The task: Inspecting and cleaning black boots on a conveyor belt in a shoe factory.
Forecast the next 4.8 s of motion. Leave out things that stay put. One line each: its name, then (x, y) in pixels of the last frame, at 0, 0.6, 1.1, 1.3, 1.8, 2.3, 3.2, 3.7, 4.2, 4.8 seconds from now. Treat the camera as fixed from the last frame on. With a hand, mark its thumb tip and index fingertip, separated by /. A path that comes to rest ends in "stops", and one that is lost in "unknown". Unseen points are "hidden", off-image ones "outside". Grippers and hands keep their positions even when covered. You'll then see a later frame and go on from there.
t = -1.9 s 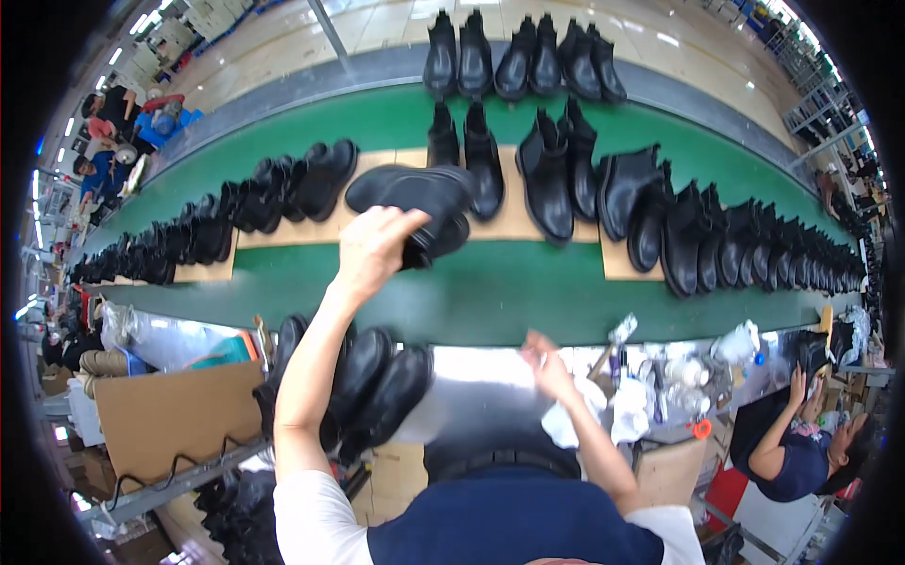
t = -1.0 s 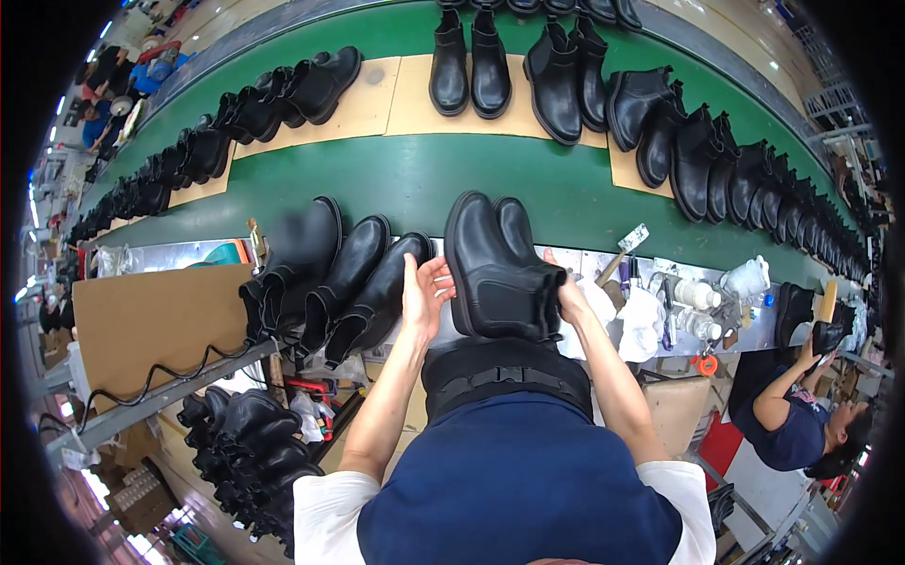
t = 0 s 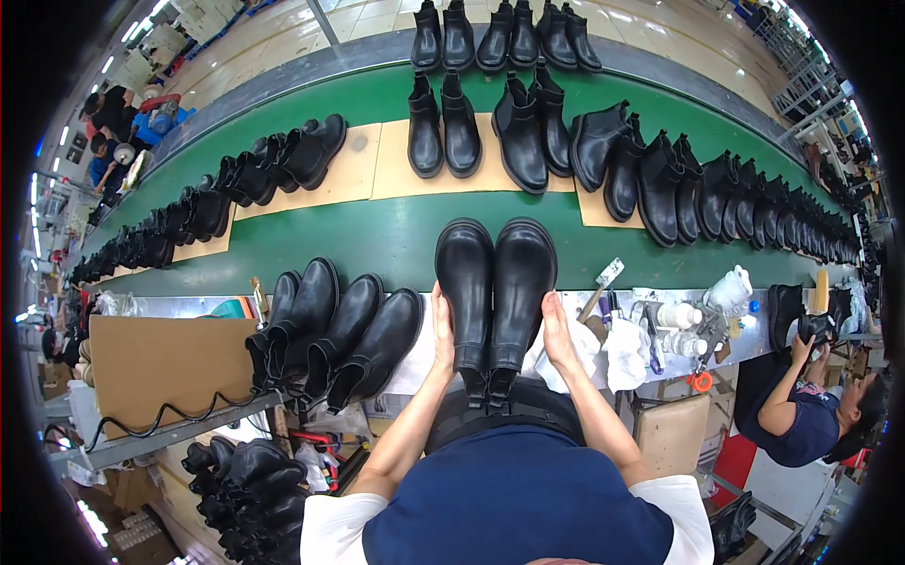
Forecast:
black ankle boot: (465, 297) (457, 318) (480, 300) (482, 265) (478, 259) (453, 311) (469, 292) (451, 292) (644, 410) (568, 550)
black ankle boot: (520, 297) (550, 312) (539, 284) (535, 265) (528, 259) (561, 266) (503, 308) (478, 309) (620, 436) outside
left hand: (439, 300)/(452, 282) (458, 310)/(482, 303) (465, 317)/(442, 271) (453, 272)/(472, 279) (448, 272)/(463, 285) (426, 304)/(410, 296) (470, 349)/(456, 329) (432, 314)/(429, 305) (526, 440)/(528, 434) (588, 532)/(590, 533)
right hand: (546, 295)/(536, 293) (570, 287)/(530, 289) (562, 270)/(538, 283) (560, 259)/(525, 264) (554, 260)/(525, 270) (563, 277)/(524, 274) (514, 322)/(515, 304) (475, 316)/(497, 302) (539, 480)/(592, 429) (574, 541)/(598, 538)

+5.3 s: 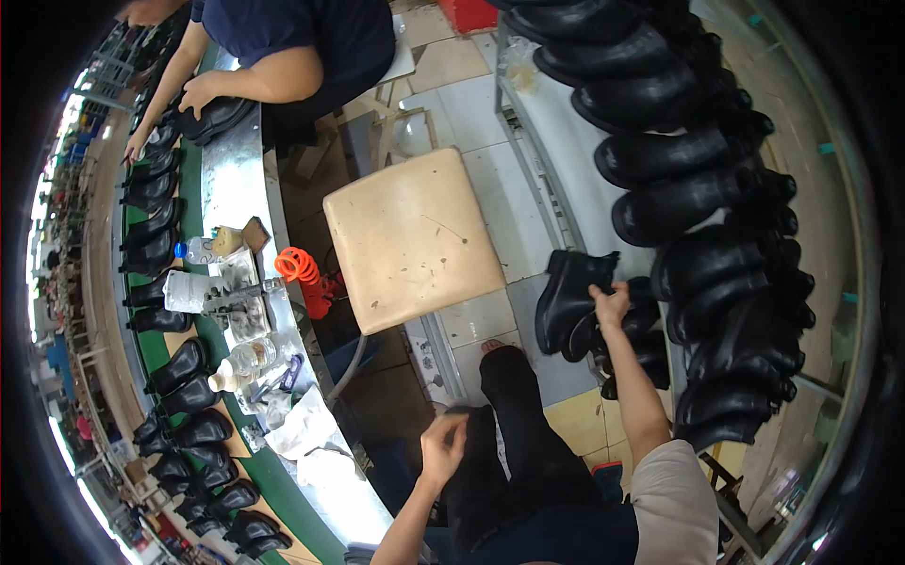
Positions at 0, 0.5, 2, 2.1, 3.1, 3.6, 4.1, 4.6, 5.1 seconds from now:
black ankle boot: (568, 297) (596, 244) hidden hidden hidden hidden hidden hidden hidden
black ankle boot: (588, 328) (600, 276) hidden hidden hidden hidden hidden hidden hidden
black ankle boot: (253, 533) (253, 533) (253, 533) (253, 533) (340, 553) (344, 517) (325, 539) (341, 531) (333, 535)
black ankle boot: (266, 546) (266, 546) (266, 546) (266, 546) (322, 535) (320, 501) (314, 544) (297, 508) (302, 511)
white cleaning cloth: (334, 484) (334, 484) (327, 480) (326, 478) (305, 485) stops
left hand: (459, 429)/(460, 421) (462, 443)/(464, 432) (267, 543)/(249, 560) (263, 540)/(244, 556) (350, 562)/(349, 560) (352, 561)/(355, 531) (325, 547)/(320, 530) (339, 541)/(334, 532) (340, 559)/(334, 551)
right hand: (586, 290)/(606, 287) (621, 243)/(644, 243) (358, 478)/(337, 456) (358, 478)/(338, 457) (318, 515)/(323, 507) (309, 499)/(329, 487) (276, 521)/(287, 510) (279, 495)/(298, 489) (276, 495)/(282, 481)

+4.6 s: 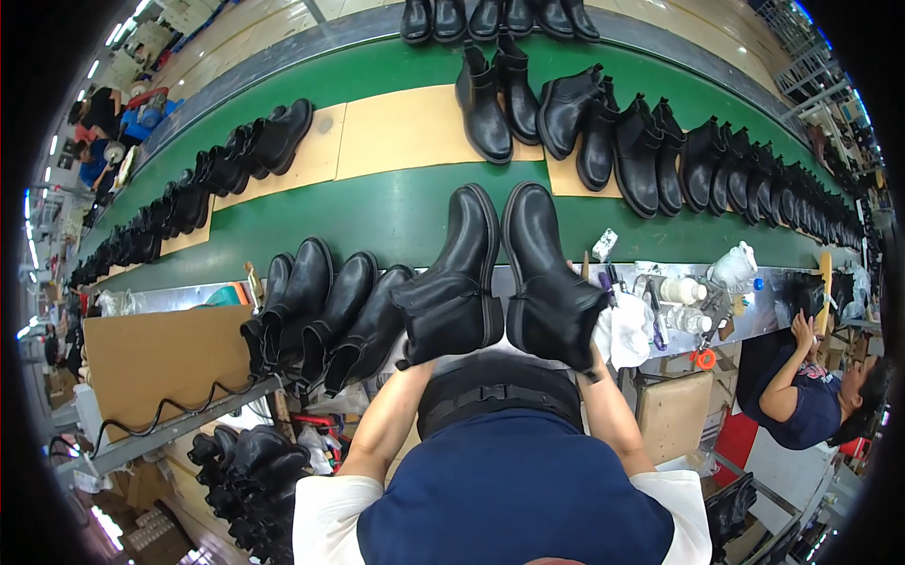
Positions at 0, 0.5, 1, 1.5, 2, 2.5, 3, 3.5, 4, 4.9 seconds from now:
black ankle boot: (455, 282) (466, 286) (461, 265) (446, 274) (464, 332) (453, 351) (439, 365) (450, 355) (461, 352) (474, 355)
black ankle boot: (547, 282) (535, 281) (516, 259) (511, 263) (531, 282) stops
left hand: (457, 291)/(466, 282) (448, 301)/(430, 266) (430, 260)/(448, 260) (415, 282)/(442, 270) (430, 309)/(472, 299) (453, 294)/(426, 257) (441, 302)/(429, 269) (442, 294)/(462, 258) (456, 288)/(480, 256) (464, 281)/(496, 258)
right hand: (574, 273)/(550, 275) (574, 267)/(569, 264) (554, 259)/(529, 264) (546, 269)/(523, 264) (484, 286)/(492, 248) (449, 311)/(446, 292) (437, 325)/(451, 294) (455, 330)/(480, 281) (487, 312)/(500, 279) (516, 322)/(502, 280)

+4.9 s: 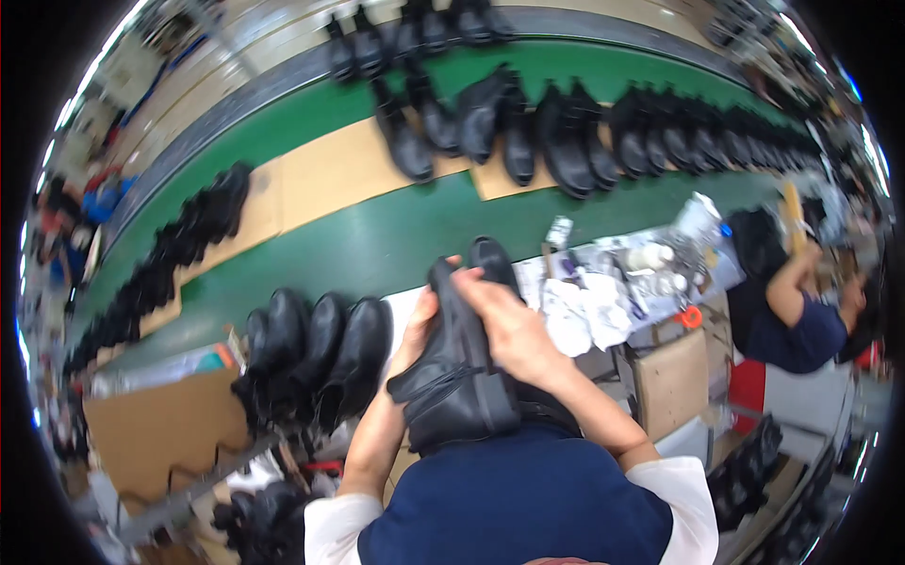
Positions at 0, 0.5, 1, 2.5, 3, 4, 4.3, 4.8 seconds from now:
black ankle boot: (452, 360) (607, 331) (609, 301) (425, 324) (422, 305) (424, 285) (428, 308) (428, 308)
black ankle boot: (495, 271) (495, 271) (495, 271) (492, 295) (484, 284) (477, 252) (490, 250) (470, 265)
left hand: (427, 292)/(455, 267) (451, 295)/(424, 252) (443, 280)/(429, 260) (414, 273)/(388, 259) (446, 323)/(415, 318) (406, 295)/(419, 294) (385, 326)/(386, 320) (498, 326)/(441, 279)
right hand: (485, 321)/(462, 284) (681, 275)/(678, 258) (691, 269)/(686, 255) (508, 282)/(513, 282) (498, 279)/(485, 295) (510, 260)/(494, 263) (519, 275)/(505, 271) (505, 281)/(481, 283)

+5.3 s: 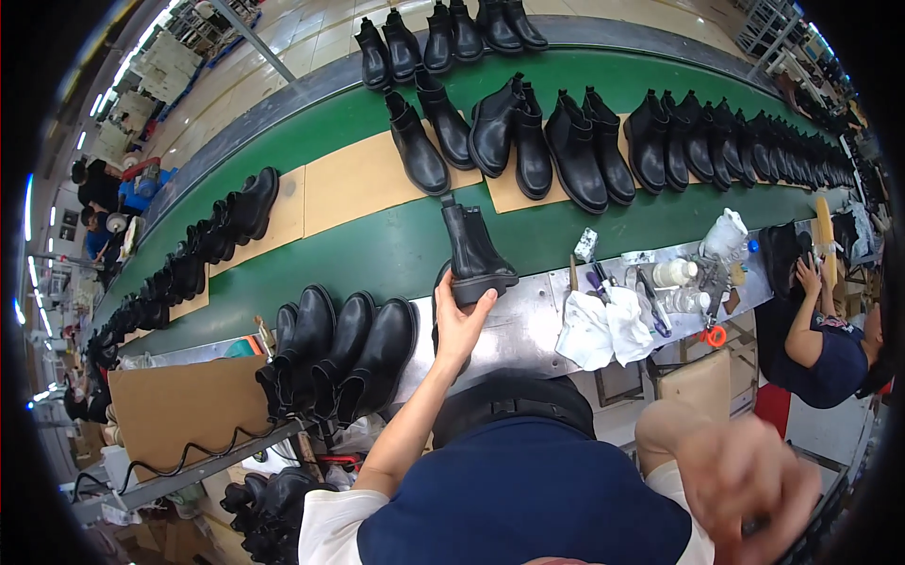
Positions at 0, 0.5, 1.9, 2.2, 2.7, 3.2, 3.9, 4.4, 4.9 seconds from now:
black ankle boot: (474, 254) (483, 259) (487, 263) (506, 272) (512, 302) (533, 344) (517, 350) stops
white cleaning cloth: (583, 331) (583, 331) (606, 336) (650, 349) (654, 356) (698, 332) (572, 405) (567, 413) (565, 412)
left hand: (489, 295)/(449, 273) (495, 303)/(458, 275) (501, 307)/(463, 275) (492, 322)/(475, 270) (453, 282)/(471, 284) (508, 301)/(520, 304) (514, 356)/(520, 346) (508, 361)/(513, 351) (505, 364)/(511, 352)
right hand: (738, 530)/(728, 545) (715, 443)/(713, 440) (617, 349)/(613, 336) (681, 344)/(682, 340) (676, 332)/(684, 311) (704, 297)/(704, 287) (541, 385)/(547, 375) (536, 388)/(543, 384) (532, 377)/(543, 378)

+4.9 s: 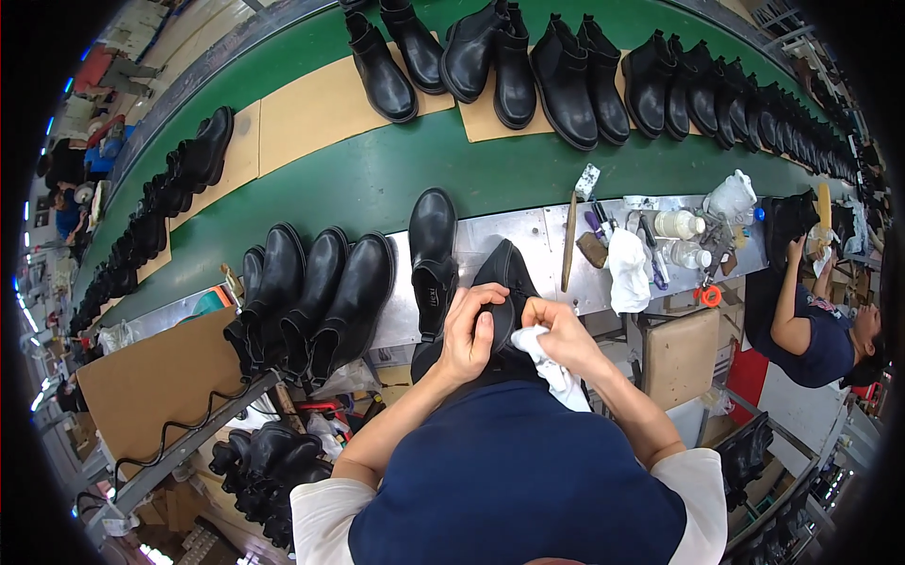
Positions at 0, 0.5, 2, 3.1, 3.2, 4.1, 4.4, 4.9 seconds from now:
white cleaning cloth: (553, 367) (552, 365) (552, 368) (551, 364) (551, 364) (549, 367) (546, 366) (533, 363)
right hand: (519, 329)/(531, 331) (519, 326)/(532, 327) (518, 344)/(528, 338) (521, 330)/(530, 332) (519, 331)/(530, 333) (526, 340)/(531, 335) stops

